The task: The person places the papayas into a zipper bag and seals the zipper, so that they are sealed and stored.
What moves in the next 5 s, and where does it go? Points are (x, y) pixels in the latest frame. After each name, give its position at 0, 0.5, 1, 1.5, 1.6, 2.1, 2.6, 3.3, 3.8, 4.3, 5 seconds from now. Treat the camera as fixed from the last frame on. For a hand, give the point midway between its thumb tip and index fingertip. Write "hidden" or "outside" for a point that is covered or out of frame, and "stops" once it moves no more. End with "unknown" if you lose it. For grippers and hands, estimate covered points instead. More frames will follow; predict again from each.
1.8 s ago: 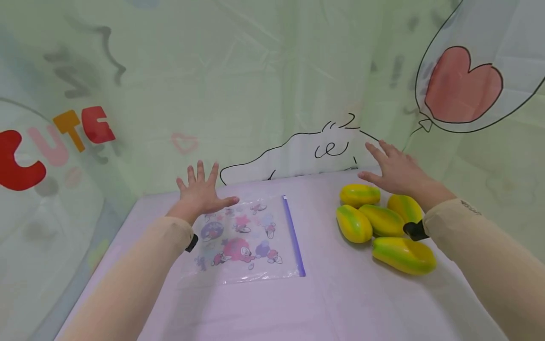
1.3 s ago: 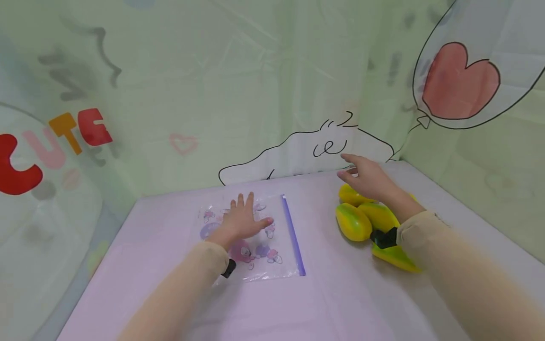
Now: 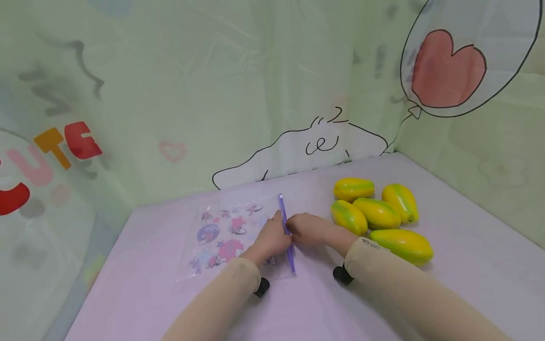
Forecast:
yellow-green papaya: (400, 203) (400, 203) (400, 203) (400, 203) (400, 203) (400, 203) (400, 203) (400, 203) (403, 203) (410, 190) (359, 176)
left hand: (296, 224) (299, 235) (283, 253) stops
right hand: (301, 231) (298, 238) (299, 238) (298, 237) (298, 236) (300, 220) (365, 169) (400, 187) (404, 189) (414, 176) (374, 163)

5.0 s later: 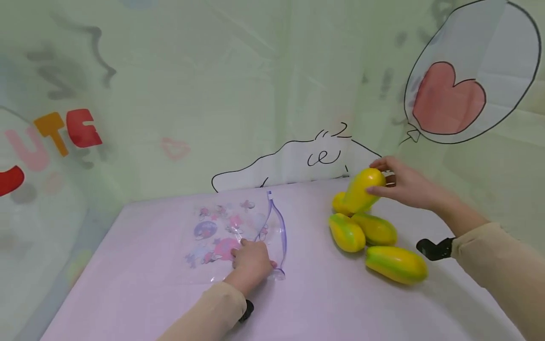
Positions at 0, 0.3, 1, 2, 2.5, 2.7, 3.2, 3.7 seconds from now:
yellow-green papaya: (364, 190) (320, 204) (280, 221) (257, 220) (244, 216) (236, 212) (227, 210) (228, 211)
right hand: (377, 179) (333, 194) (298, 214) (286, 218) (274, 221) (269, 218) (264, 219) (286, 223)

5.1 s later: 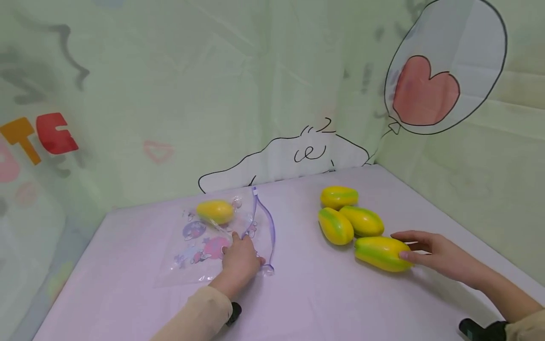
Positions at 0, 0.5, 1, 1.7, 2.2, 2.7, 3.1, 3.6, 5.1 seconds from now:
yellow-green papaya: (215, 211) (215, 211) (215, 211) (215, 211) (215, 211) (215, 211) (215, 211) (215, 211) (198, 215)
yellow-green papaya: (384, 253) (384, 254) (391, 242) (312, 224) (278, 229) (268, 226) (261, 221) (252, 218) (235, 217)
left hand: (268, 251) (268, 251) (268, 251) (268, 250) (267, 249) (266, 244) (266, 240) stops
right hand: (407, 245) (403, 246) (410, 234) (330, 217) (292, 222) (282, 219) (275, 215) (269, 213) (264, 210)

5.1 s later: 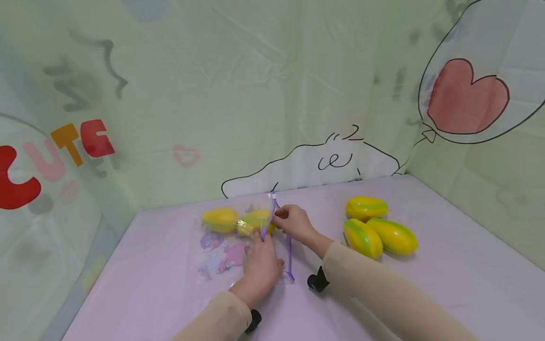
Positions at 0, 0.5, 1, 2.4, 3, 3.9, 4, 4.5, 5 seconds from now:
yellow-green papaya: (221, 220) (209, 223) (224, 219) stops
yellow-green papaya: (393, 236) (393, 236) (393, 236) (394, 236) (410, 215) (301, 234) (297, 237) (288, 244) (279, 244)
right hand: (286, 218) (279, 222) (308, 211) (413, 232) (432, 211) (319, 229) (314, 232) (302, 239) (294, 238)

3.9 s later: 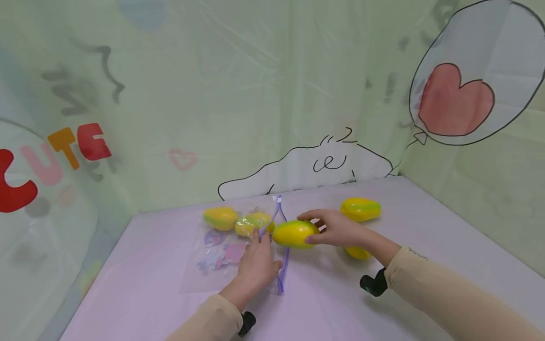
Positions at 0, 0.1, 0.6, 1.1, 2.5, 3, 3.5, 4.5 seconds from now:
yellow-green papaya: (295, 234) (292, 237) (283, 244) (275, 244) (245, 247) (234, 248) (221, 249) (214, 250)
left hand: (288, 247) (288, 246) (288, 245) (288, 247) (293, 234) (286, 224) (283, 224) (270, 221)
right hand: (313, 229) (309, 232) (297, 239) (289, 239) (279, 239) unknown

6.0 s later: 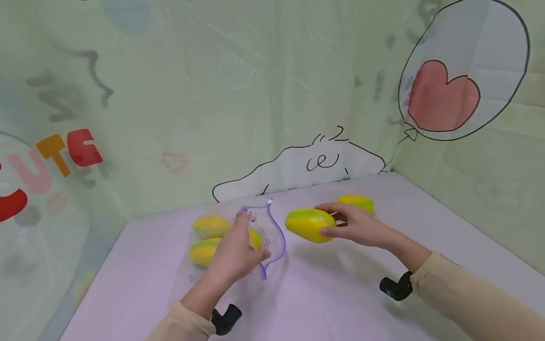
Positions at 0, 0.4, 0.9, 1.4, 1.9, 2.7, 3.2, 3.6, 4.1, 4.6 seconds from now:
yellow-green papaya: (311, 225) (283, 240) (274, 251) (270, 253) (266, 259) (226, 270) (217, 265) stops
left hand: (271, 230) (273, 232) (279, 237) (276, 231) (277, 237) (277, 233) (267, 227) stops
right hand: (329, 221) (303, 235) (290, 246) (285, 249) (280, 255) (277, 261) (311, 225) (354, 194) (350, 202) (351, 211)

